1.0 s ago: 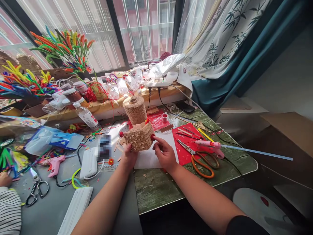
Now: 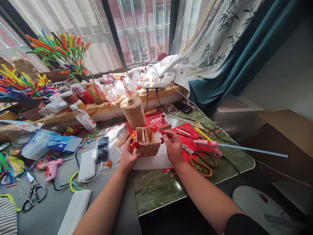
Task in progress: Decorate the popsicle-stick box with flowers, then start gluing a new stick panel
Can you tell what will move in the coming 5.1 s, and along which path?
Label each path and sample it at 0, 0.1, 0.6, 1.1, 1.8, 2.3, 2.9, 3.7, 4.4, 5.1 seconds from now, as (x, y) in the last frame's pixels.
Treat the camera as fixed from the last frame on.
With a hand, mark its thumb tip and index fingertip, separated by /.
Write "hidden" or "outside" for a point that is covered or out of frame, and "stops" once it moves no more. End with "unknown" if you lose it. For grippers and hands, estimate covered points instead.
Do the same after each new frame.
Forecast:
popsicle-stick box with flowers: (147, 141) (149, 143) (148, 142) (144, 141) (143, 141) (143, 142) (151, 138) (153, 150) stops
small blue flower with wire stem: hidden hidden hidden hidden (119, 130) hidden hidden hidden hidden (143, 145)
left hand: (141, 154)/(136, 136) (144, 156)/(138, 136) (142, 154)/(136, 136) (139, 152)/(137, 138) (138, 152)/(139, 138) (139, 152)/(136, 137) (148, 158)/(137, 136) (141, 158)/(140, 158) (117, 144)/(116, 149) (138, 148)/(138, 146)
right hand: (163, 137)/(163, 134) (162, 138)/(161, 136) (163, 137)/(163, 135) (158, 142)/(158, 137) (158, 145)/(159, 141) (159, 146)/(159, 142) (166, 137)/(165, 134) (161, 135)/(161, 134) (165, 134)/(165, 133) (166, 138)/(166, 132)

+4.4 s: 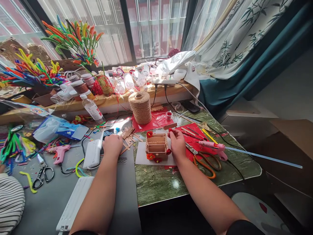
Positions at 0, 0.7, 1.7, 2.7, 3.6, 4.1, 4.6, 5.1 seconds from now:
popsicle-stick box with flowers: (157, 147) (157, 147) (157, 147) (157, 147) (157, 147) (156, 146) (147, 134) (147, 135)
small blue flower with wire stem: hidden (149, 139) (174, 119) (161, 127) (165, 126) (156, 113) stops
left hand: (122, 137)/(121, 141) (143, 142)/(143, 140) (135, 139)/(139, 136) (145, 144)/(146, 134) (145, 160)/(143, 131) (147, 157)/(147, 134) unknown
right hand: (171, 132)/(171, 131) (174, 135)/(174, 129) (176, 124)/(178, 118) (166, 131)/(164, 126) (168, 133)/(167, 130) (170, 156)/(167, 143) (159, 144)/(156, 132) (161, 143)/(160, 133)

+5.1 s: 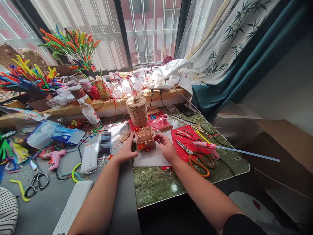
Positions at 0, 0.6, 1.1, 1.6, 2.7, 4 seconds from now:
popsicle-stick box with flowers: (145, 138) (143, 140) (143, 140) (143, 139) (142, 140) (130, 137)
small blue flower with wire stem: (153, 117) (147, 120) (149, 115) (166, 130) (164, 133) (131, 140)
left hand: (137, 151)/(133, 131) (126, 136)/(127, 135) (123, 136)/(126, 133) (134, 143)/(129, 131) (141, 152)/(129, 131) (135, 142)/(135, 139)
right hand: (158, 145)/(156, 135) (147, 127)/(148, 125) (149, 117)/(149, 117) (168, 136)/(168, 135) (166, 138)/(166, 138) (146, 153)/(141, 148)

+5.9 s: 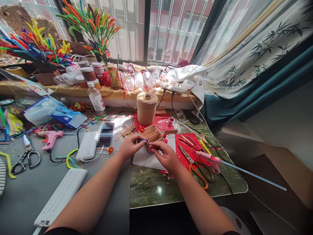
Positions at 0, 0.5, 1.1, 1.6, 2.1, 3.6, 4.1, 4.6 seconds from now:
popsicle-stick box with flowers: (153, 136) (153, 136) (153, 136) (153, 136) (153, 136) (153, 136) (161, 136) (155, 136)
small blue flower with wire stem: (147, 142) (146, 141) (145, 139) (146, 140) (146, 140) (145, 141) (144, 139) (139, 136)
left hand: (146, 142)/(145, 141) (145, 141)/(146, 140) (145, 139)/(147, 140) (146, 139)/(143, 141) (146, 140)/(144, 139) (145, 151)/(136, 125) (146, 147)/(137, 124) (142, 145)/(139, 126)
right hand: (153, 150)/(149, 146) (151, 146)/(148, 145) (150, 141)/(146, 130) (149, 141)/(143, 137) (149, 142)/(145, 140) (169, 145)/(171, 136) (164, 144)/(166, 135) (162, 145)/(164, 137)

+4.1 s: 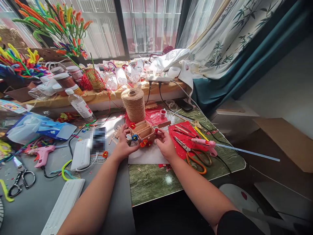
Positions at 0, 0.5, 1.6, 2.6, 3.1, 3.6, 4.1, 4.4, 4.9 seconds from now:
small blue flower with wire stem: (135, 138) (129, 136) (131, 134) (129, 136) (128, 136) (128, 136) (125, 134) (126, 137) (143, 154)
left hand: (139, 146)/(125, 125) (135, 144)/(128, 126) (132, 134)/(129, 137) (132, 142)/(122, 124) (134, 142)/(125, 124) (129, 138)/(127, 130) (125, 135)/(125, 132) (124, 138)/(124, 135) (141, 151)/(144, 149)
right hand: (156, 139)/(158, 129) (154, 140)/(155, 132) (154, 141)/(153, 136) (138, 144)/(131, 139) (133, 136)/(131, 138) (136, 143)/(135, 140) (145, 156)/(142, 153) (147, 151)/(145, 147) (148, 154)/(146, 158)

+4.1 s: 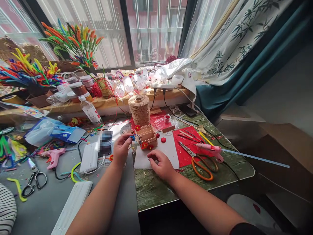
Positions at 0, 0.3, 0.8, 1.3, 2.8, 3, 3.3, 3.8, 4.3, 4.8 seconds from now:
small blue flower with wire stem: (132, 138) (134, 141) (150, 157) (155, 151) (157, 154) (157, 155) (158, 155) (156, 152) (157, 154) (154, 151)
orange-handled scissors: (199, 161) (199, 161) (199, 161) (196, 158) (174, 175) (174, 174) (172, 172) (173, 171) (175, 171) (176, 170)
left hand: (132, 138)/(133, 135) (132, 141)/(132, 139) (148, 154)/(151, 152) (155, 155)/(153, 151) (155, 157)/(154, 156) (156, 158)/(155, 157) (157, 159)/(156, 158) (155, 156)/(153, 156) (157, 158)/(155, 158) (152, 154)/(150, 153)
right hand: (151, 159)/(148, 156) (154, 155)/(151, 150) (155, 158)/(152, 161) (204, 167)/(198, 157) (179, 171)/(168, 180) (178, 171)/(167, 180) (176, 171)/(165, 178) (182, 168)/(164, 178) (175, 166)/(167, 178) (171, 168)/(170, 175)

